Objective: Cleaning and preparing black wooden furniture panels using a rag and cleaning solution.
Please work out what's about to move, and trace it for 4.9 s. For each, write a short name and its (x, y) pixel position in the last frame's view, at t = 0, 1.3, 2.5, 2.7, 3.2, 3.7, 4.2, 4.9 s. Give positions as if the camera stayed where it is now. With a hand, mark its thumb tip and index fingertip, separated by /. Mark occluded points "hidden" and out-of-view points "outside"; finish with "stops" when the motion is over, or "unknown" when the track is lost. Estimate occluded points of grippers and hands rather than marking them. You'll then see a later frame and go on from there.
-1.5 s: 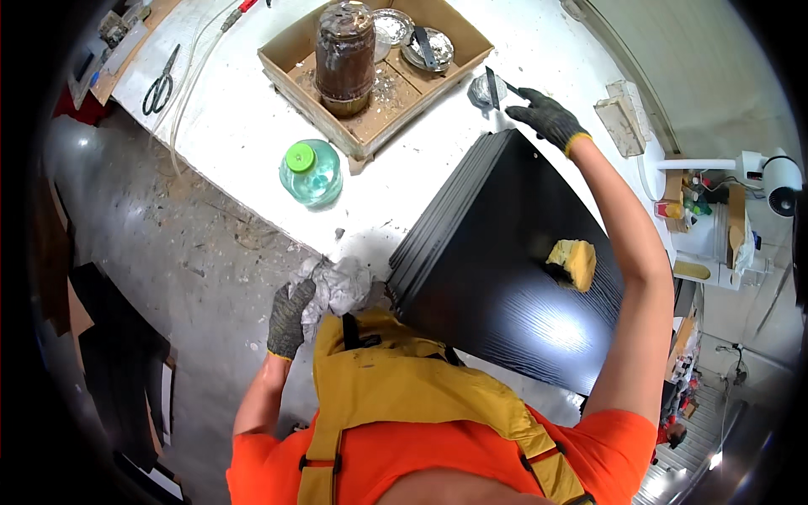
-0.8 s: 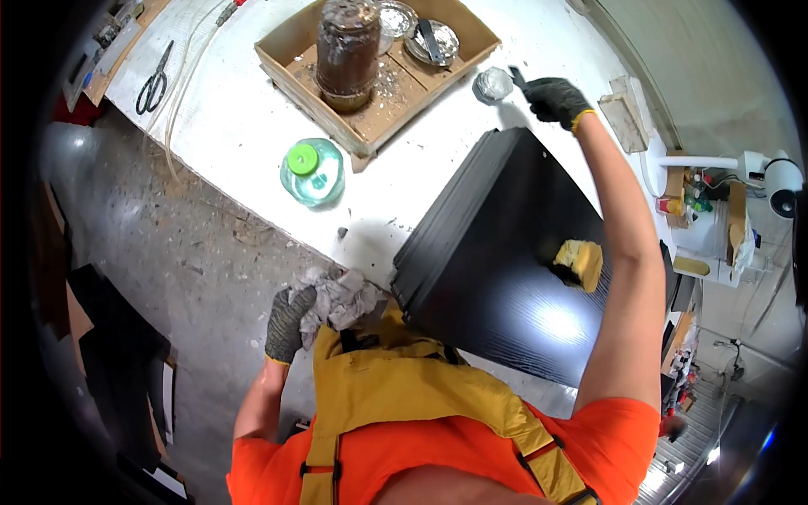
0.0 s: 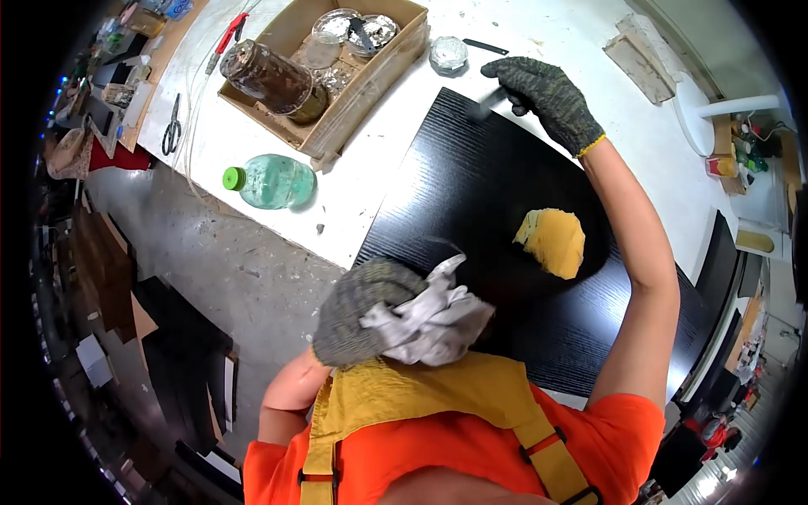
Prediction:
crumpled grey-white rag: (432, 318) (447, 316) (451, 314) (451, 314) (409, 317) (306, 267) (330, 255) (331, 258)
flat metal scraper blade: (489, 104) (463, 87) (454, 81) (458, 75) (504, 49) (582, 237) (368, 322) (357, 307)
left hand: (383, 321)/(403, 297) (421, 335)/(431, 299) (422, 331)/(432, 299) (422, 330)/(431, 297) (363, 304)/(367, 273) (287, 266)/(285, 252) (308, 252)/(316, 238) (307, 248)/(320, 234)
right hand: (503, 72)/(485, 74) (476, 76)/(474, 76) (471, 71)/(469, 71) (477, 64)/(477, 64) (535, 58)/(522, 55) (584, 269)/(586, 238) (370, 345)/(373, 332) (364, 335)/(366, 320)

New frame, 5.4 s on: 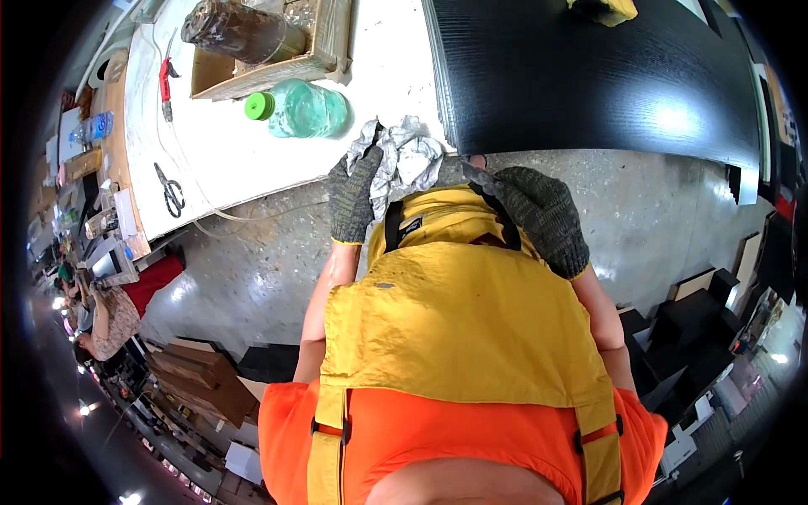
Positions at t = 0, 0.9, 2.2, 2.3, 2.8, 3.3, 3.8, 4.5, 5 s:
crumpled grey-white rag: (404, 157) (402, 159) (405, 155) (405, 153) (400, 150) (525, 153) (378, 214) (408, 167) (406, 153)
flat metal scraper blade: (477, 175) (464, 173) (452, 185) (464, 177) (467, 165) (569, 170) (516, 177) (584, 102) outside
left hand: (374, 164)/(376, 143) (374, 170)/(378, 145) (379, 162)/(381, 135) (377, 168)/(379, 137) (363, 149)/(372, 136) (485, 165)/(510, 123) (367, 223)/(363, 203) (392, 172)/(380, 159) (382, 158)/(385, 153)
right hand: (502, 192)/(493, 182) (491, 188)/(482, 173) (487, 204)/(474, 187) (491, 206)/(478, 188) (498, 193)/(482, 176) (580, 187)/(568, 184) (536, 191)/(525, 189) (596, 135)/(581, 125) outside

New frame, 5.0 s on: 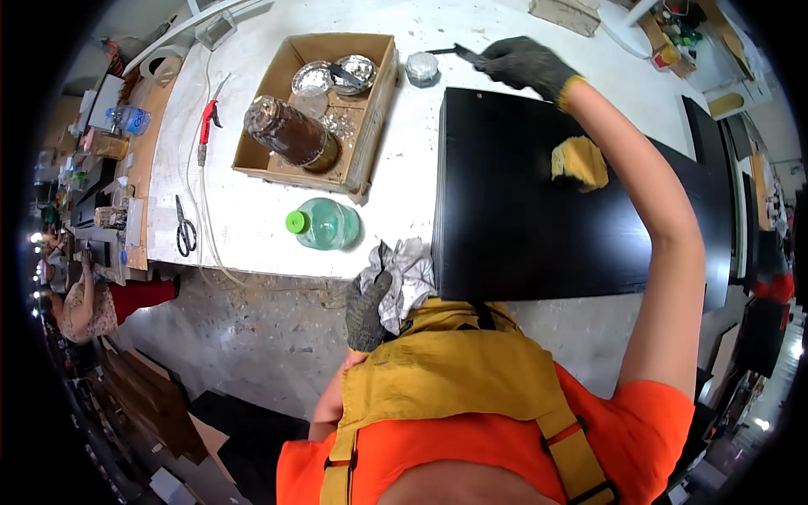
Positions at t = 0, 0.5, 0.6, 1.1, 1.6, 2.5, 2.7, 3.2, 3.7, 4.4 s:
crumpled grey-white rag: (403, 278) (397, 296) (397, 294) (340, 240) (477, 230) (646, 305) (579, 297) (375, 191) (352, 158) (313, 163)
flat metal scraper blade: (468, 54) (422, 65) stops
yellow sponge: (579, 163) (579, 163) (579, 163) (571, 156) (563, 156) (719, 242) (720, 229) (704, 265) (693, 305) (768, 260)
large black wooden panel: (600, 202) (600, 202) (600, 202) (600, 202) (600, 202) (574, 211) (564, 204) (591, 226) (594, 249) (676, 196)
left hand: (383, 278)/(385, 273) (379, 299)/(378, 281) (380, 296)/(377, 278) (311, 252)/(303, 221) (464, 227)/(467, 192) (639, 304)/(658, 286) (554, 283)/(579, 273) (368, 197)/(347, 167) (337, 151)/(347, 144) (331, 116)/(258, 92)
right hand: (483, 71)/(485, 72) (426, 60)/(436, 57) (433, 56)/(439, 51) (573, 161)/(581, 136) (556, 185)/(571, 138) (722, 238)/(721, 240) (723, 224)/(724, 227) (706, 259)/(712, 265) (701, 311)/(702, 303) (770, 270)/(774, 252)

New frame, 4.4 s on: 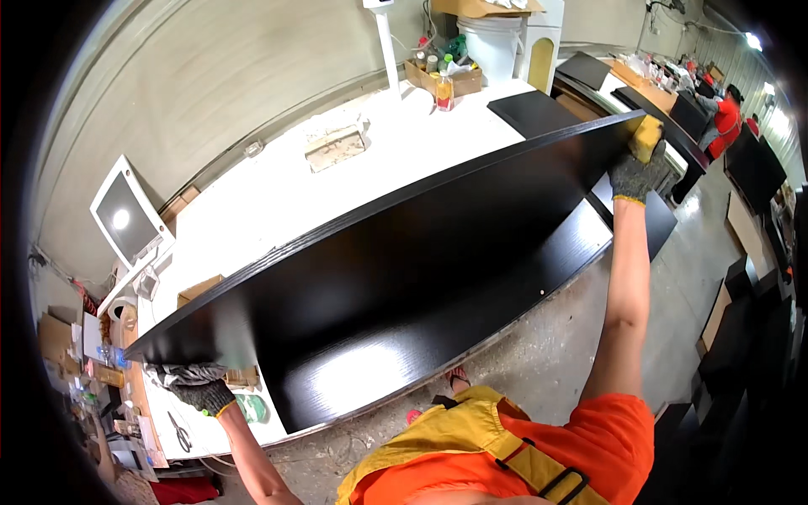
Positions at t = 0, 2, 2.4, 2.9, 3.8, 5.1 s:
crumpled grey-white rag: (187, 375) (498, 355) (263, 294) (412, 279) (394, 297) (348, 313)
yellow sponge: (646, 136) (580, 181) (576, 178) (537, 200) (264, 386) (251, 380)
large black wooden panel: (410, 246) (423, 293) (431, 292) (383, 287) (280, 371) (280, 371)
green plastic bottle: (251, 408) (251, 408) (251, 408) (251, 408) (251, 408) (242, 427)
left hand: (177, 352)/(153, 347) (490, 359)/(491, 323) (254, 302)/(247, 289) (421, 303)/(392, 260) (271, 386)/(271, 384) (251, 418)/(231, 424)
right hand: (658, 141)/(644, 120) (568, 180)/(586, 170) (566, 176)/(583, 164) (544, 193)/(541, 183) (404, 305)/(388, 268) (363, 323)/(333, 295)

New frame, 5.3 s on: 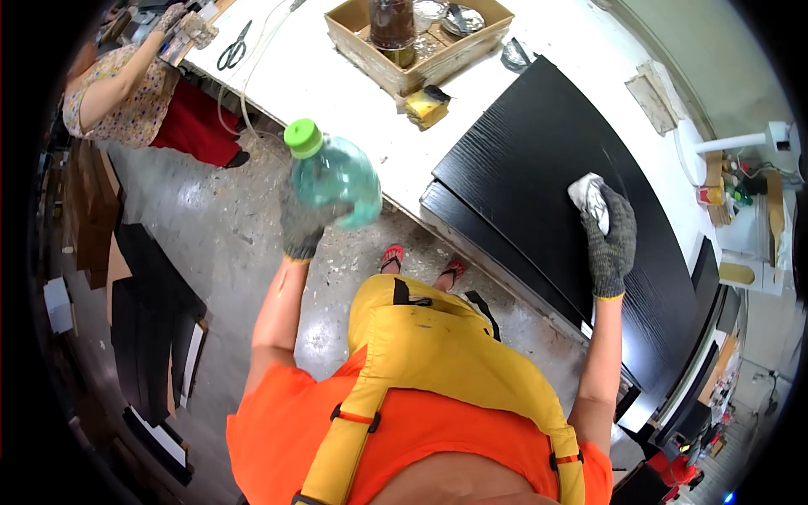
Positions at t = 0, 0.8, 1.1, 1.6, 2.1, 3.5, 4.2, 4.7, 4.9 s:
crumpled grey-white rag: (590, 199) (558, 186) (559, 182) (457, 162) (471, 127) (687, 275) (694, 311) (649, 382) (607, 425)
green plastic bottle: (335, 181) (508, 276) (511, 275) (488, 273) (437, 268) (650, 181) (630, 164) (635, 158) (641, 159)
left hand: (357, 196)/(329, 146) (500, 250)/(520, 249) (516, 259)/(531, 245) (482, 317)/(492, 238) (446, 305)/(443, 241) (630, 182)/(638, 139) (603, 174)/(611, 140) (614, 166)/(618, 140) (623, 168)/(626, 143)
right hand: (586, 213)/(605, 187) (537, 185)/(531, 155) (541, 191)/(536, 158) (472, 170)/(467, 140) (481, 127)/(480, 102) (687, 274)/(684, 272) (696, 310)/(692, 312) (647, 386)/(650, 385) (615, 418)/(618, 416)

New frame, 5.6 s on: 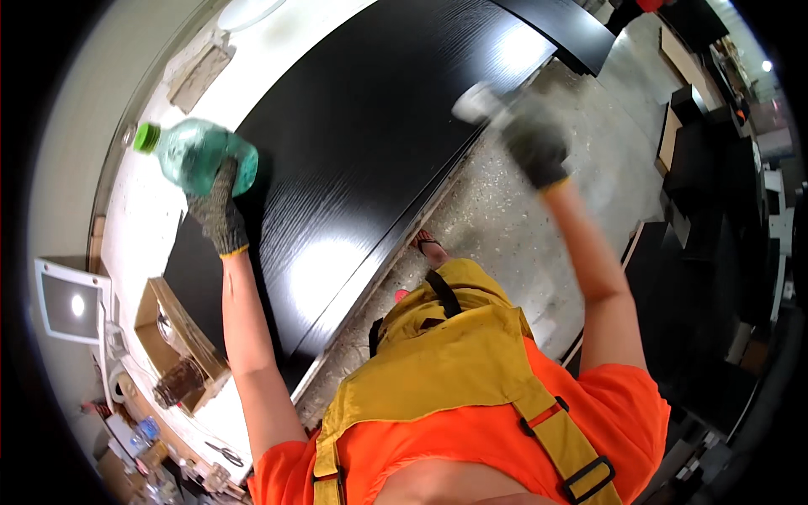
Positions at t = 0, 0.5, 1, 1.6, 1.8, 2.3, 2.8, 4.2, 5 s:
crumpled grey-white rag: (478, 104) (460, 105) (355, 251) (398, 212) (349, 270) (294, 247) (408, 158) (470, 111) (406, 164)
green plastic bottle: (202, 157) (208, 147) (235, 160) (250, 165) (252, 157) (235, 152) (228, 143) (216, 139) (389, 280)
left hand: (231, 157)/(203, 148) (236, 152)/(207, 145) (241, 149)/(203, 136) (244, 144)/(206, 131) (245, 143)/(208, 129) (241, 149)/(211, 136) (245, 146)/(222, 136) (239, 149)/(215, 137) (389, 323)/(384, 266)
right hand: (485, 121)/(481, 114) (468, 120)/(465, 113) (382, 251)/(359, 239) (425, 223)/(400, 207) (378, 275)/(359, 261) (321, 248)/(304, 236) (434, 168)/(421, 151) (477, 124)/(473, 116) (403, 176)/(383, 150)

